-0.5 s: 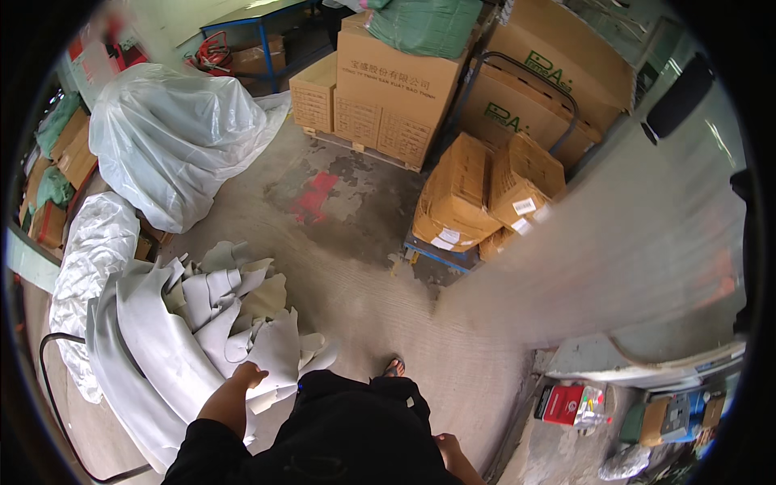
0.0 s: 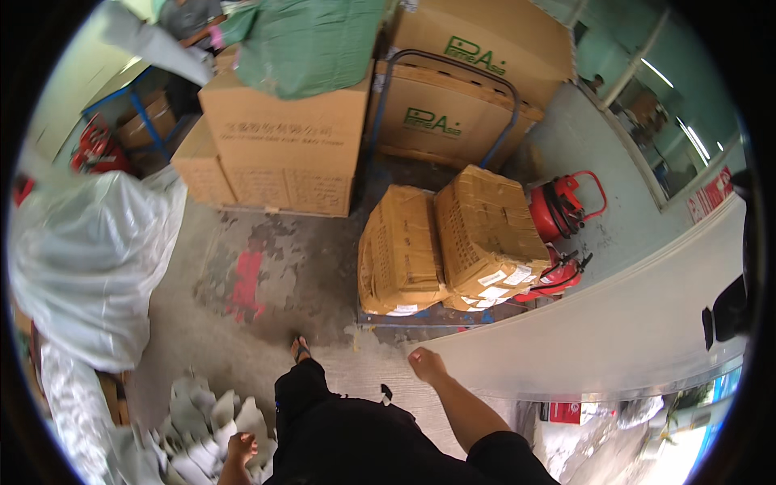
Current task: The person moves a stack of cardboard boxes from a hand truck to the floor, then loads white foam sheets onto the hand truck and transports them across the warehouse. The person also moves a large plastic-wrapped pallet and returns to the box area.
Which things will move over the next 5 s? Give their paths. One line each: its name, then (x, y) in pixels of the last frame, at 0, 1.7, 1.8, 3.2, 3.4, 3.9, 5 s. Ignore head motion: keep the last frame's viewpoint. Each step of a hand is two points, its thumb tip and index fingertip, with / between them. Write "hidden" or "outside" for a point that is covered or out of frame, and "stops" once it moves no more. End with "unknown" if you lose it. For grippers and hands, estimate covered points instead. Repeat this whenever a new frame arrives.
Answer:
taped brown cardboard box: (487, 230) (486, 248) (486, 248) (483, 261) (482, 249) (497, 233) (511, 227)
left hand: (254, 438)/(253, 439) (403, 49)/(392, 55) (403, 49)/(392, 55) (384, 47)/(374, 55) (391, 46)/(381, 51) (486, 249)/(496, 226) (503, 254)/(499, 228)
right hand: (410, 358)/(413, 358) (490, 290)/(490, 304) (490, 290)/(490, 303) (488, 297)/(488, 307) (485, 295)/(489, 308) (494, 301)/(516, 315) (538, 323)/(540, 329)

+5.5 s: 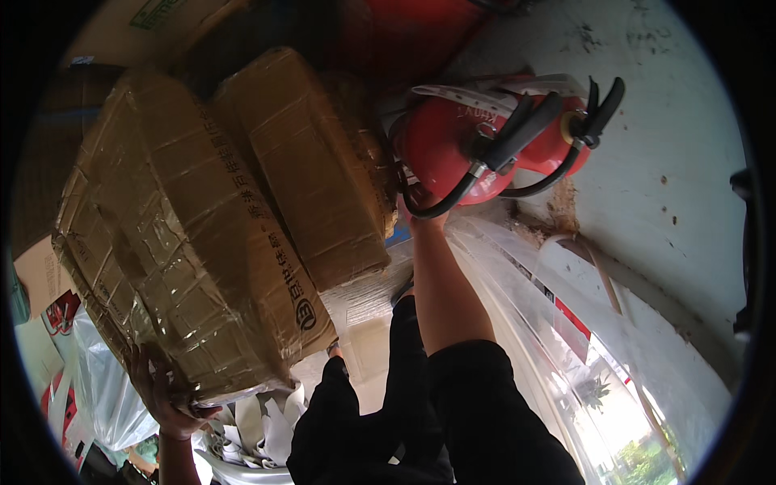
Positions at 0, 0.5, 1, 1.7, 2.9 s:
taped brown cardboard box: (182, 242) (178, 248) (178, 247) (167, 254) (133, 294)
rack with two small red fire extinguishers: (485, 143) (482, 144) (491, 165) (478, 175) (202, 415)
left hand: (219, 405)/(161, 359) (178, 378)/(146, 347) (163, 366)/(140, 341) (141, 363)/(124, 340) (215, 384)/(165, 337)
right hand: (433, 177)/(427, 174) (437, 160)/(427, 157) (455, 181)/(444, 177) (466, 198)/(452, 198) (442, 263)/(443, 261)

